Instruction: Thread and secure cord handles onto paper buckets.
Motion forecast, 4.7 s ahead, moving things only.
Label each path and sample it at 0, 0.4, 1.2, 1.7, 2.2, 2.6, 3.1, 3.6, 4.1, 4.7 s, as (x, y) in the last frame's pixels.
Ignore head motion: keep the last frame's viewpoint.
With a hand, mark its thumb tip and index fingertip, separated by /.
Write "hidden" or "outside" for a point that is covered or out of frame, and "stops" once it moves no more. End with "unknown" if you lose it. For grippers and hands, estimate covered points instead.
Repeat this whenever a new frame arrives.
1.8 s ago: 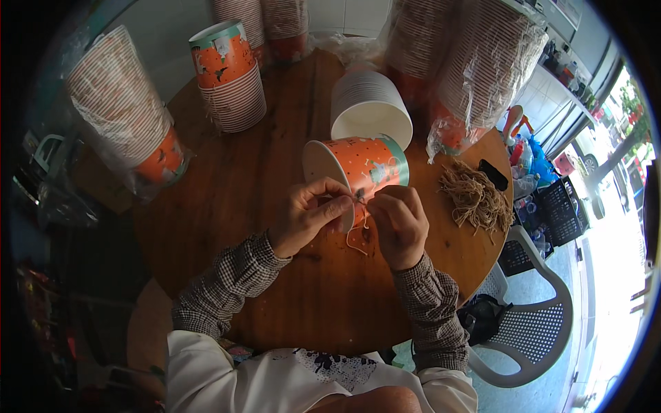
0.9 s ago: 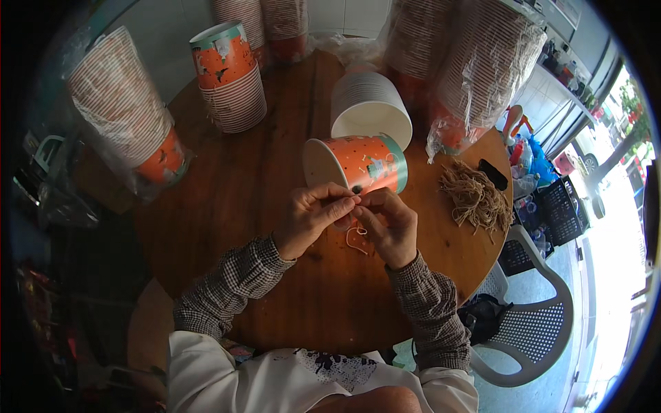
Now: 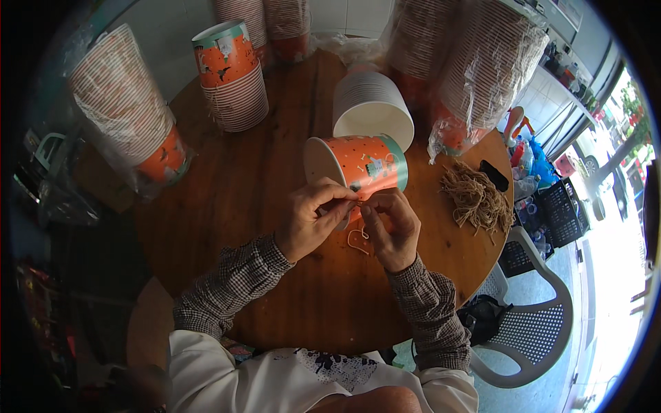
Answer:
orange printed paper bucket: (357, 169) (360, 173) (357, 169) (354, 169) (355, 171) (357, 171) (362, 176) (377, 198) (345, 255) (346, 221)
tan twine cord: (357, 227) (358, 230) (358, 226) (358, 222) (354, 229) (356, 238) (363, 233) (406, 219) (354, 229) (362, 137)
left hand: (351, 202)/(352, 196) (350, 203)/(357, 204) (350, 201)/(356, 202) (332, 180)/(337, 183) (341, 190)/(344, 188) (364, 215)/(368, 201) (362, 213)/(367, 211) (366, 228)/(379, 221) (345, 190)/(345, 177) (332, 165)/(328, 164)
right hand: (364, 209)/(370, 205) (364, 206)/(368, 201) (369, 204)/(373, 198) (369, 202)/(371, 200) (389, 191)/(386, 192) (372, 206)/(373, 196) (384, 207)/(399, 192) (462, 201)/(465, 192) (369, 145)/(372, 124) (423, 108)/(408, 97)

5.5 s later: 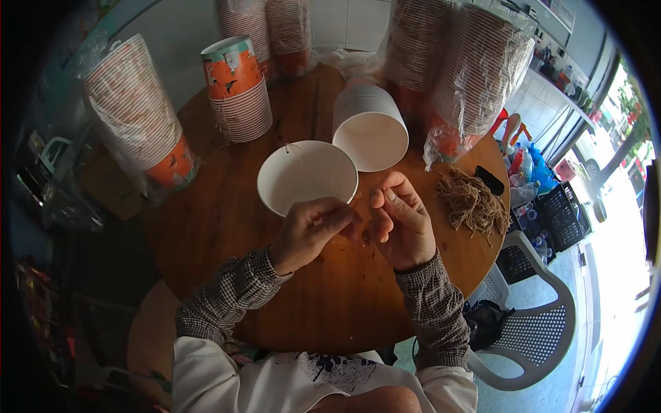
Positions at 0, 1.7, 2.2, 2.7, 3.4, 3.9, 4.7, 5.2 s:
orange printed paper bucket: (308, 181) (308, 181) (308, 181) (311, 175) (312, 179) (323, 174) (348, 181) (344, 182)
tan twine cord: (315, 184) (325, 170) (343, 177) (337, 177) (334, 181) (356, 190) (351, 181) (342, 178)
left hand: (351, 214)/(359, 223) (352, 202)/(348, 199) (346, 202)/(345, 199) (318, 212)/(326, 192) (325, 215)/(334, 202) (331, 206)/(326, 200) (349, 202)/(346, 199) (355, 210)/(351, 200)
right hand: (396, 187)/(388, 179) (360, 210)/(366, 207) (353, 212)/(356, 210) (336, 222)/(338, 220) (339, 216)/(337, 218) (367, 206)/(369, 198) (353, 213)/(362, 206) (360, 212)/(364, 206)

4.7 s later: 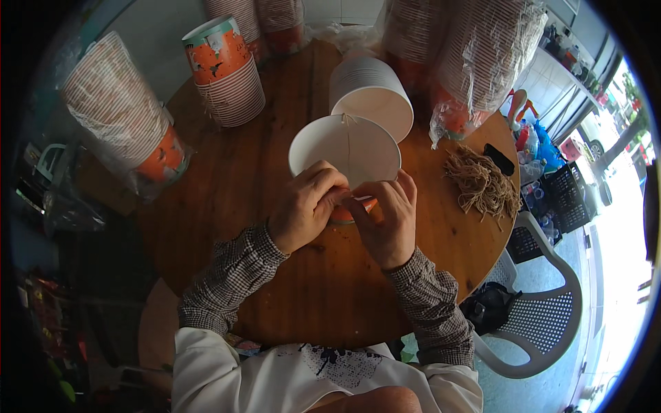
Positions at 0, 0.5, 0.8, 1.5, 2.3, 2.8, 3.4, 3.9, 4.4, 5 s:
orange printed paper bucket: (345, 165) (340, 167) (337, 165) (349, 160) (355, 175) (350, 177) (347, 178) (357, 176) (353, 176) (348, 179)
tan twine cord: (348, 165) (338, 162) (342, 156) (346, 158) (361, 180) (351, 179) (354, 173) (359, 178) (359, 180) (355, 176)
left hand: (347, 189)/(343, 186) (354, 199)/(349, 187) (359, 197)/(352, 183) (357, 195)/(357, 189) (355, 195)/(353, 192) (337, 179)/(338, 186) (345, 189)/(352, 189) (343, 187)/(346, 187) (345, 188)/(345, 181) (339, 190)/(347, 192)
right hand: (352, 200)/(362, 193) (359, 199)/(364, 192) (361, 198)/(363, 190) (378, 199)/(365, 186) (381, 192)/(384, 187) (364, 206)/(361, 197) (358, 188)/(363, 172) (355, 198)/(360, 190) (360, 191)/(365, 188) (357, 196)/(358, 188)

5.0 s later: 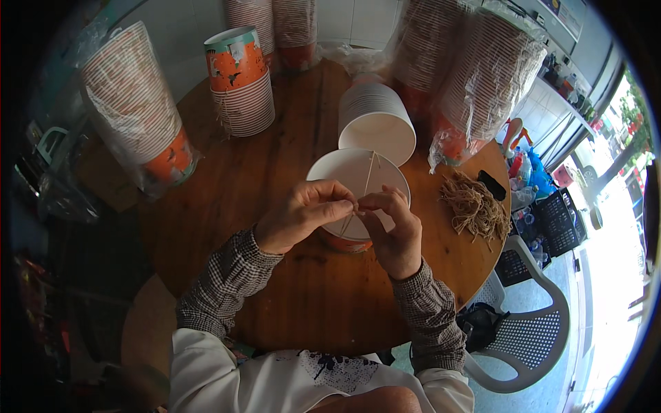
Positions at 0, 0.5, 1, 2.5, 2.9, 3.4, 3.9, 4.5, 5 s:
orange printed paper bucket: (358, 195) (357, 196) (358, 196) (362, 205) (362, 204) (318, 165) (235, 29) (237, 55) (237, 58)
tan twine cord: (365, 193) (365, 195) (371, 193) (416, 203) (413, 210) hidden hidden hidden hidden
left hand: (350, 204)/(356, 207) (357, 214)/(362, 208) (343, 220)/(338, 217) (344, 254)/(338, 248) (358, 256)/(360, 243) (291, 177)/(290, 170) (208, 51)/(210, 54) (208, 49)/(199, 37) (226, 62)/(219, 39)
right hand: (364, 212)/(367, 204) (368, 211)/(370, 207) (382, 201)/(384, 197) (433, 208)/(431, 198) (425, 218)/(424, 210) (385, 260)/(376, 242) (385, 250)/(380, 237) (388, 247)/(384, 237) (406, 227)/(404, 221)

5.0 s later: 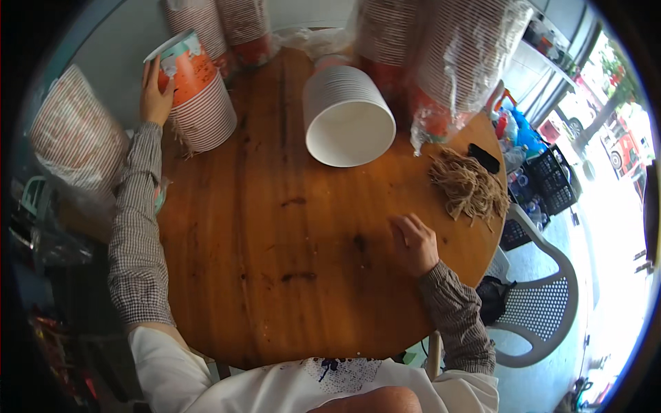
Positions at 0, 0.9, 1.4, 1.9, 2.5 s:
tan twine cord: hidden (430, 191) (408, 200) (411, 191) (410, 158)
left hand: (174, 77)/(162, 55) (365, 216)/(362, 215) (365, 207)/(361, 211) (364, 199)/(362, 195) (319, 139)/(301, 126)
right hand: (399, 226)/(396, 219) (390, 202)/(390, 194) (372, 219)/(370, 209) (378, 202)/(380, 196) (412, 143)/(409, 140)

